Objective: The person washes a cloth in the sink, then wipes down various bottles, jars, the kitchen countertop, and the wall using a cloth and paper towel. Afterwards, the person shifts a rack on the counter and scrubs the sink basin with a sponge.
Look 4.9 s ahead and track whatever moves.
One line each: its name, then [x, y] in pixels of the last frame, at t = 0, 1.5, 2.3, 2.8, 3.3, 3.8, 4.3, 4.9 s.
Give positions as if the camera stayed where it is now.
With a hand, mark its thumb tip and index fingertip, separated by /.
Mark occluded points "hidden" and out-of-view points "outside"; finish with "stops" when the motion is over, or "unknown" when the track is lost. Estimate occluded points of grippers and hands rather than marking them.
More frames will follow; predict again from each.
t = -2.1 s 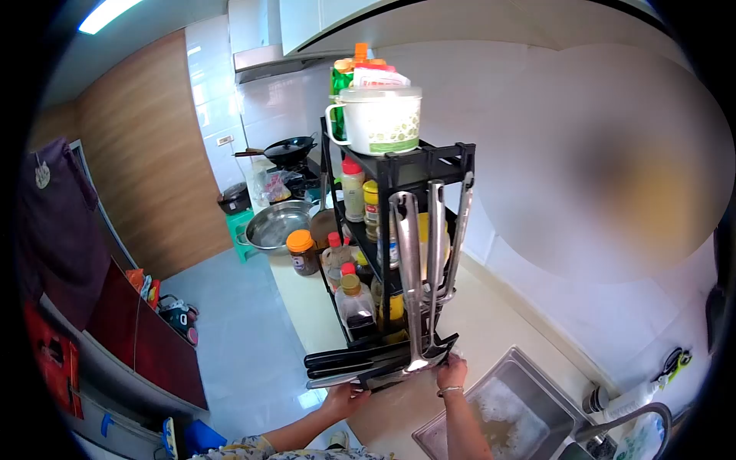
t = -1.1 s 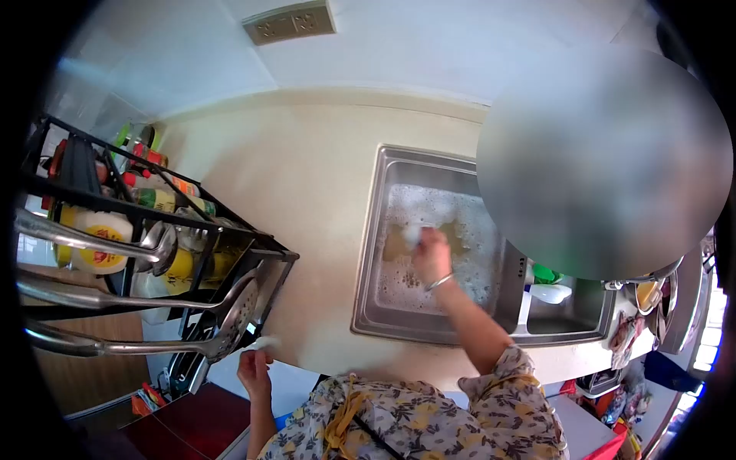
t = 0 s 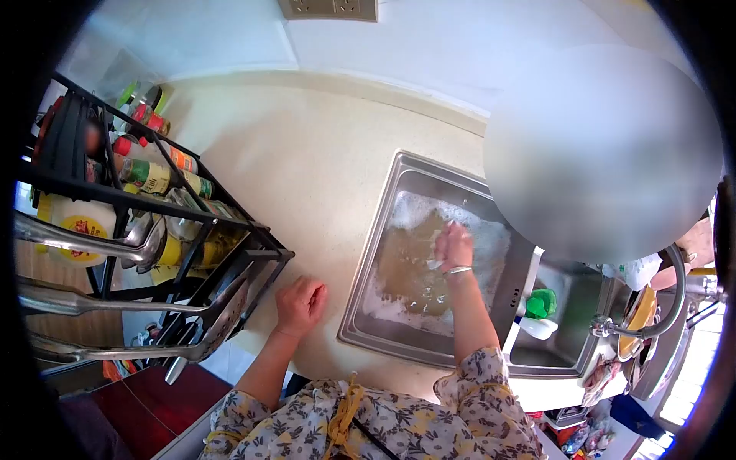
small white cloth: [439, 253] [320, 113] [242, 93] [287, 117] [338, 115] [375, 222] [418, 265] [447, 244]
right hand: [451, 222]/[446, 220] [325, 139]/[314, 126] [244, 105]/[240, 106] [293, 124]/[290, 123] [349, 129]/[338, 125] [384, 253]/[374, 250] [439, 267]/[443, 260] [459, 239]/[449, 231]

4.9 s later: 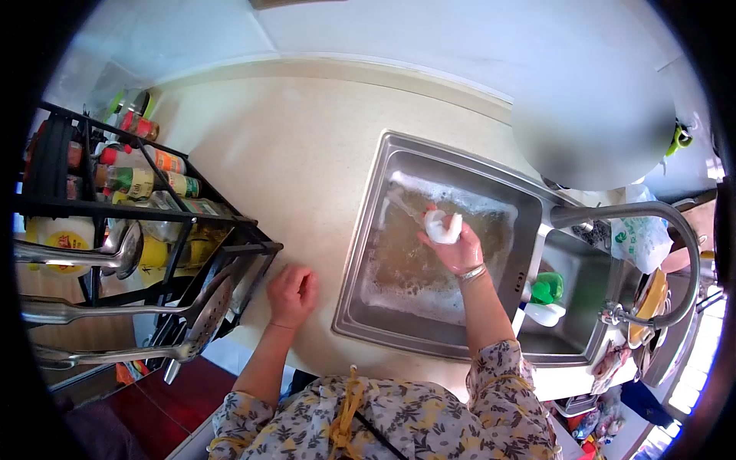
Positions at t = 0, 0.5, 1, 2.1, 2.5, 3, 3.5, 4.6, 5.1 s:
small white cloth: [442, 228] [437, 244] [459, 209] [481, 131] [304, 95] [202, 98] [228, 173] [408, 186] [364, 240]
right hand: [454, 221]/[444, 214] [447, 226]/[439, 232] [464, 206]/[461, 185] [479, 135]/[502, 126] [302, 103]/[311, 82] [200, 105]/[201, 89] [245, 188]/[226, 178] [418, 182]/[425, 170] [363, 247]/[366, 230]

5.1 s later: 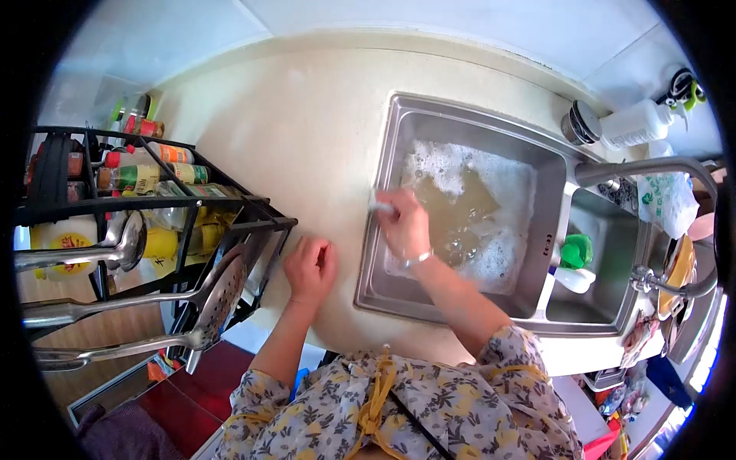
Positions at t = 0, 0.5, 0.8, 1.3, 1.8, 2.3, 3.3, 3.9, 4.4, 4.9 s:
small white cloth: [381, 207] [436, 223] [471, 206] [545, 146] [542, 145] [431, 109] [475, 116] [395, 102] [359, 291] [417, 250]
right hand: [380, 214]/[381, 196] [442, 230]/[438, 222] [483, 206]/[485, 198] [553, 148]/[558, 143] [550, 146]/[556, 147] [432, 110]/[436, 104] [480, 122]/[487, 117] [389, 105]/[396, 100] [364, 298]/[369, 286] [413, 243]/[415, 233]

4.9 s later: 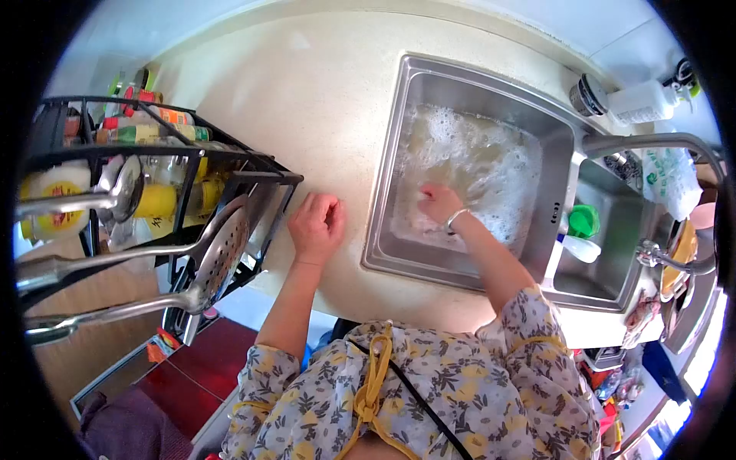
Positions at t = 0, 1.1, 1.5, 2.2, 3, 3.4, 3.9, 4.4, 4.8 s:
small white cloth: [423, 214] [458, 241] [441, 183] [437, 145] stops
steel wool scrubber: [627, 169] [627, 169] [628, 161] [476, 191] [384, 261] [374, 258] [375, 255] [372, 251] [476, 197]
left hand: [340, 203]/[335, 206] [451, 239]/[454, 215] [441, 197]/[450, 182] [336, 217]/[335, 206] [335, 262]/[332, 250] [331, 264]/[331, 253] [333, 263]/[332, 255] [331, 260]/[331, 254] [335, 262]/[338, 257]
right hand: [421, 205]/[423, 196] [503, 245]/[507, 226] [608, 170]/[622, 151] [471, 207]/[471, 186] [382, 269]/[374, 262] [368, 255]/[368, 248] [367, 265]/[371, 254] [365, 260]/[369, 251] [473, 205]/[478, 198]

